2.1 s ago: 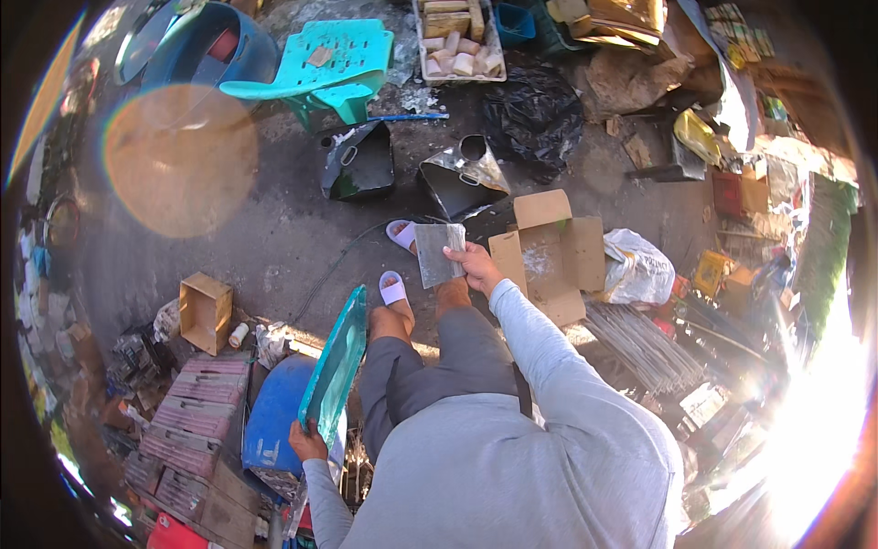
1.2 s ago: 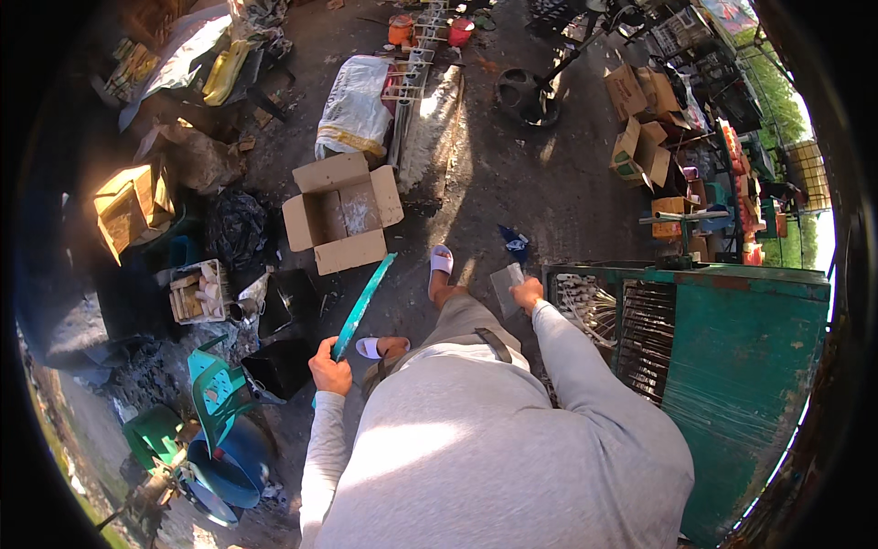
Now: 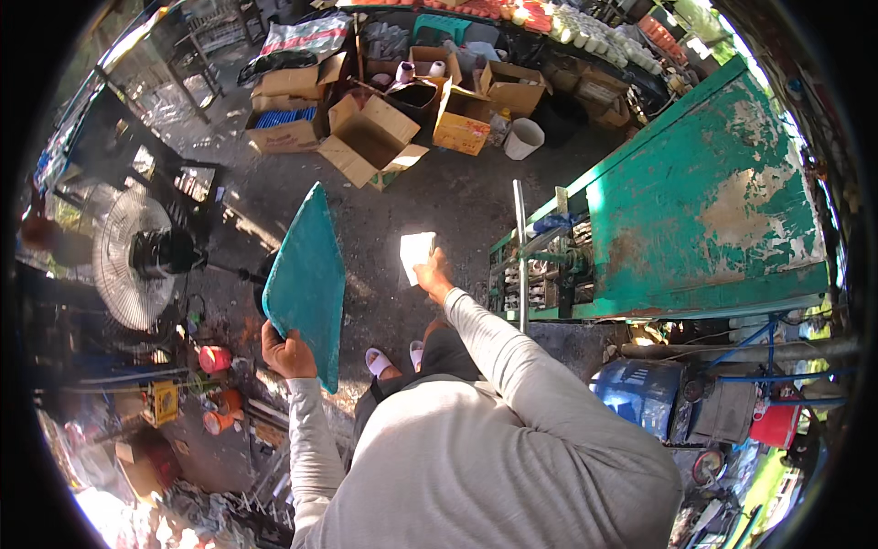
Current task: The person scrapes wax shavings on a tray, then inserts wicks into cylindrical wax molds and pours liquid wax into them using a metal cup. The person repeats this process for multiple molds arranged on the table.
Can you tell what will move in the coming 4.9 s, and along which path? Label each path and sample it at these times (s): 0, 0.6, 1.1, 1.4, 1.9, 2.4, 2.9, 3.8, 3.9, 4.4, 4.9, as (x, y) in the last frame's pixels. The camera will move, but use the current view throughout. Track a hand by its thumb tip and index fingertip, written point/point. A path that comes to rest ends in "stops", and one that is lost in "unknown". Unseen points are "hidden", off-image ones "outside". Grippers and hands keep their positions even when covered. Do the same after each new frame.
empty teal plastic tray: (307, 284) (390, 72) (509, 71) (560, 87) (620, 94) (636, 80) (642, 93) stops
metal scraper with wooden grip: (417, 257) (426, 159) hidden hidden hidden hidden hidden (659, 88) stops
left hand: (291, 328)/(283, 312) (329, 106)/(324, 92) (461, 53)/(463, 47) (535, 53)/(535, 52) (611, 66)/(610, 63) (634, 61)/(628, 57) (630, 78)/(625, 73) (623, 71)/(618, 61) stops
right hand: (414, 263)/(430, 245) (423, 149)/(418, 169) (531, 105)/(522, 107) (579, 121)/(572, 124) (635, 127)/(628, 129) (652, 106)/(646, 107) (653, 110)/(648, 111) (655, 94)/(655, 90) (649, 88)/(649, 84) (622, 65)/(619, 60) (624, 63)/(624, 61)

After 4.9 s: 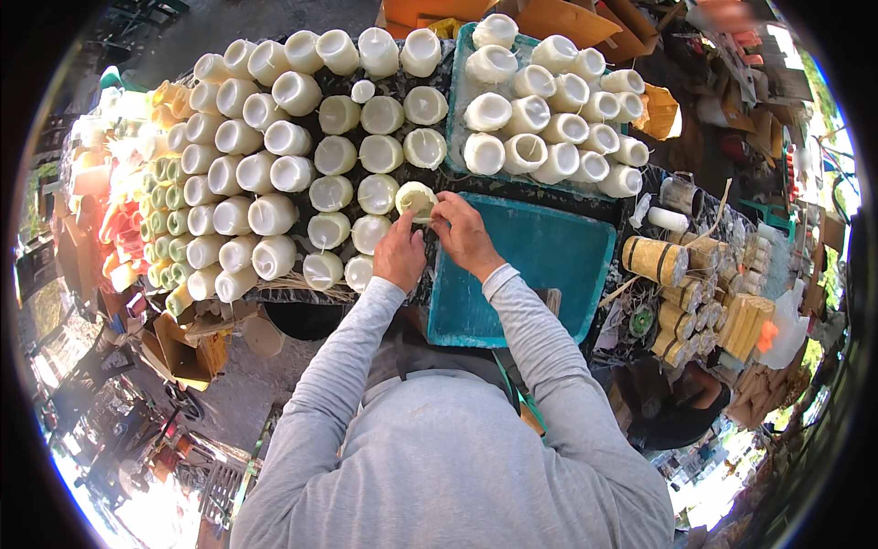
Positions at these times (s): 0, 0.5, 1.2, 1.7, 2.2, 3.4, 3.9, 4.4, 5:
metal pouring cup: (680, 195) (680, 195) (680, 195) (680, 195) (680, 195) (680, 195) (680, 195) (696, 186) (631, 181)
left hand: (418, 235)/(412, 213) (407, 193)/(399, 179) (403, 178)/(391, 179) (405, 167)/(394, 166) (416, 163)/(413, 153) (410, 191)/(406, 185) (388, 290)/(381, 282) (397, 324)/(391, 318) (402, 342)/(396, 334)
right hand: (434, 221)/(438, 211) (441, 188)/(440, 181) (432, 184)/(441, 181) (443, 165)/(444, 163) (436, 187)/(433, 193) (655, 176)/(653, 174) (687, 166)/(678, 160) (689, 171)/(682, 164) (642, 213)/(629, 231)

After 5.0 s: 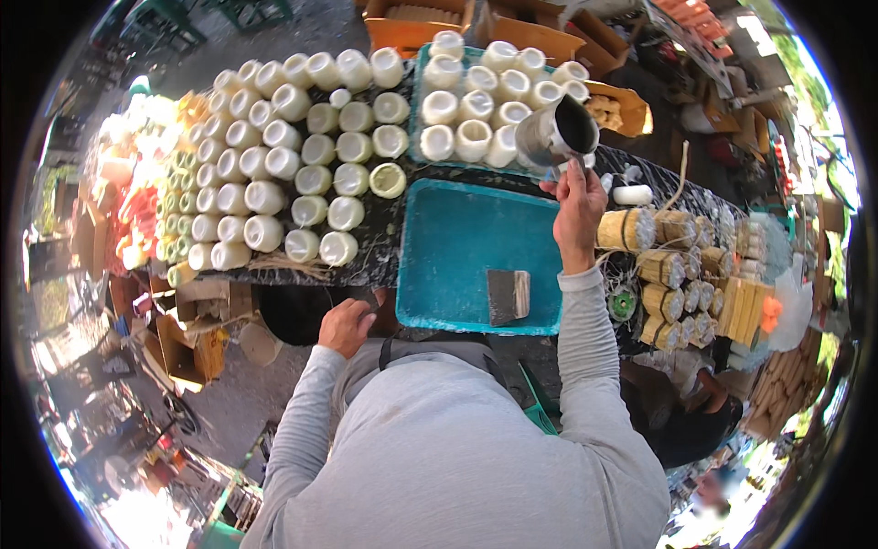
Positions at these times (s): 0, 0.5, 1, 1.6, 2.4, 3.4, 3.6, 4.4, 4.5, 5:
metal pouring cup: (557, 133) (432, 192) (421, 187) (426, 191) (423, 185) (421, 189) (417, 191) (421, 190) (421, 190) (432, 204)
left hand: (370, 318)/(365, 311) (356, 300)/(353, 294) (346, 309)/(342, 303) (348, 212)/(350, 207) (379, 175)/(379, 178) (391, 172)/(395, 173) (390, 170)/(395, 172) (368, 151)/(373, 145) (356, 157)/(360, 150) (331, 269)/(329, 259)
right hand: (575, 160)/(566, 180) (445, 199)/(463, 214) (429, 190)/(450, 196) (433, 192)/(457, 199) (429, 192)/(447, 191) (427, 199)/(445, 201) (423, 199)/(442, 202) (427, 198)/(445, 205) (426, 197)/(445, 206) (453, 219)/(462, 237)

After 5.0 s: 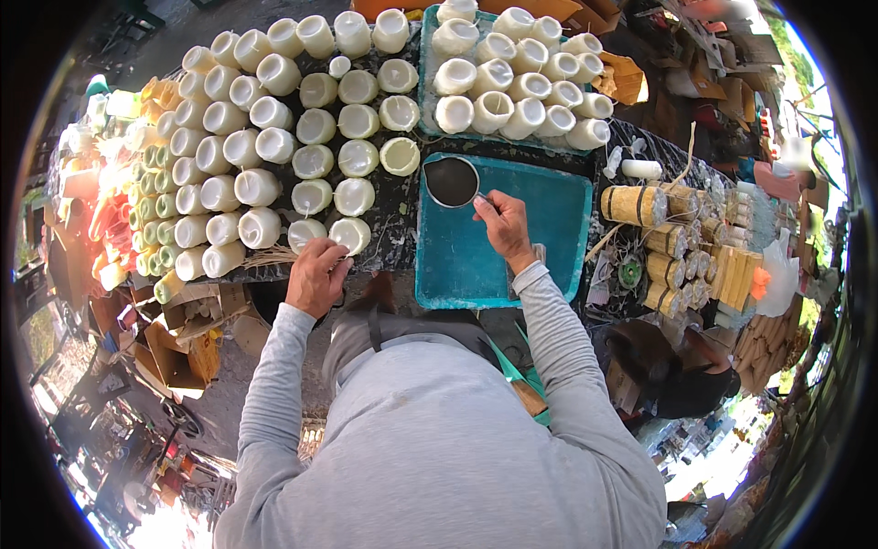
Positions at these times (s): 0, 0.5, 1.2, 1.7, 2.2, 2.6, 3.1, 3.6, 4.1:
metal pouring cup: (451, 181) (474, 209) (484, 213) stops
left hand: (346, 262)/(344, 251) (385, 281)/(385, 270) (395, 326)/(387, 316) (352, 365)/(347, 364) (331, 370)/(329, 373) (315, 355)/(316, 356) (297, 336)/(297, 339) (334, 331)/(328, 330) (341, 319)/(335, 318)
right hand: (477, 198)/(485, 216) (501, 219)/(495, 241) (436, 283)/(439, 274) (421, 297)/(414, 284) (417, 321)/(415, 299) (437, 327)/(441, 308) (484, 323)/(489, 306) (512, 304)/(514, 287) (510, 306)/(510, 290)

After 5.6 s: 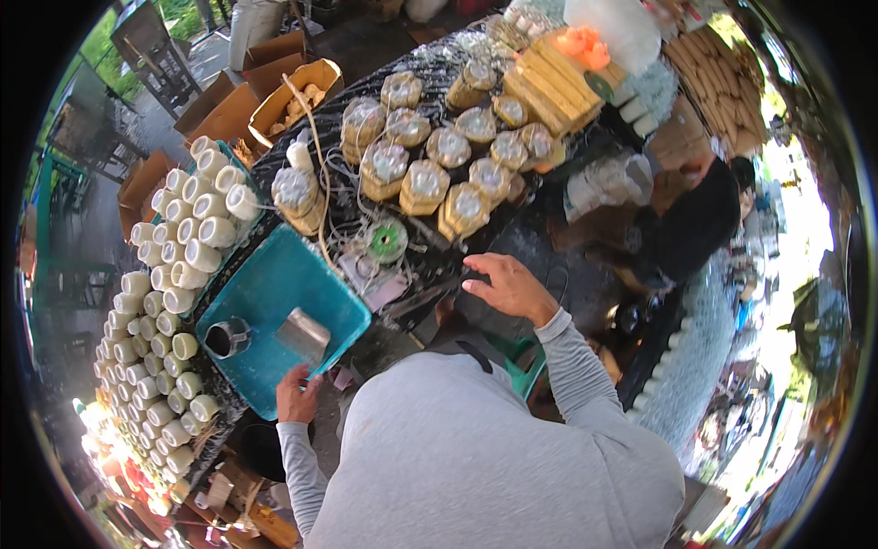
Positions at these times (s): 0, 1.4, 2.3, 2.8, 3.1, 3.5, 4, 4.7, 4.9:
flat white wax scrap: hidden (396, 118) (392, 122) (401, 116) (404, 97) (396, 126) (406, 200) (409, 254) (409, 253)
left hand: (319, 379)/(307, 369) (442, 338)/(428, 340) (445, 314)/(430, 315) (451, 310)/(435, 310) (428, 254)/(411, 253) (373, 82)/(393, 69) (382, 146)/(397, 136) (387, 210)/(395, 204) (388, 209)/(396, 204)
right hand: (467, 284)/(470, 263) (441, 63)/(442, 60) (409, 115)/(384, 106) (411, 101)/(395, 103) (411, 79)/(399, 80) (414, 69)/(399, 79) (461, 25)/(462, 26) (483, 54)/(476, 52) (483, 47)/(475, 45)

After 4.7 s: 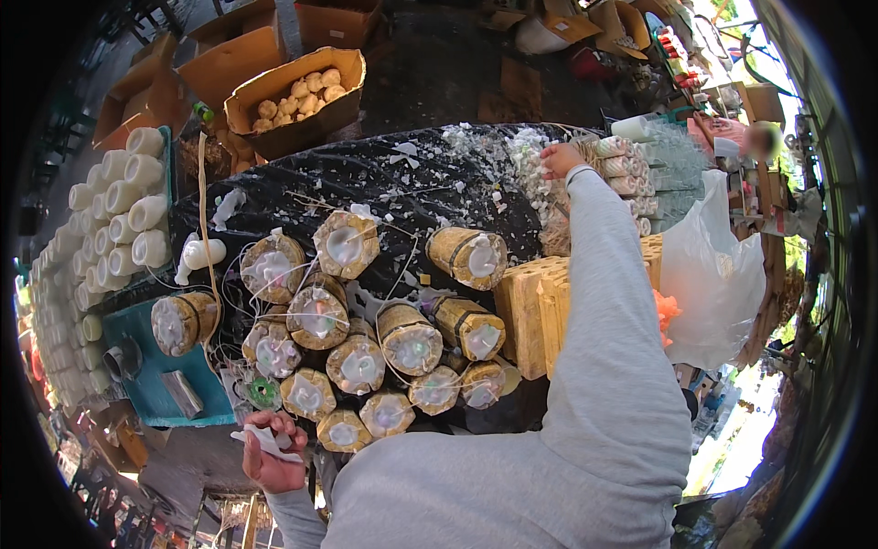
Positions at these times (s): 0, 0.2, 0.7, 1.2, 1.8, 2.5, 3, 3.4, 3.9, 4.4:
flat white wax scrap: (268, 442) (266, 445) (274, 443) (277, 442) (276, 454) (285, 462) (285, 461) (245, 418) (193, 389) (179, 404)
handful of white wax crumbs: (532, 165) (532, 165) (532, 165) (524, 185) (519, 189) (513, 177) (549, 153) (349, 129) (137, 440) (152, 441)
left hand: (244, 435)/(260, 418) (245, 437)/(261, 420) (253, 437)/(267, 419) (256, 439)/(271, 421) (254, 454)/(267, 437) (253, 470)/(266, 452) (246, 480)/(256, 467) (191, 447)/(197, 430) (155, 408)/(154, 397) (151, 413)/(152, 405)
right hand: (543, 164)/(539, 154) (550, 154)/(544, 144) (523, 171)/(528, 164) (516, 179)/(524, 172) (512, 176)/(520, 166) (503, 179)/(508, 173) (548, 135)/(542, 140) (377, 93)/(351, 84) (149, 434)/(140, 421) (159, 441)/(139, 426)

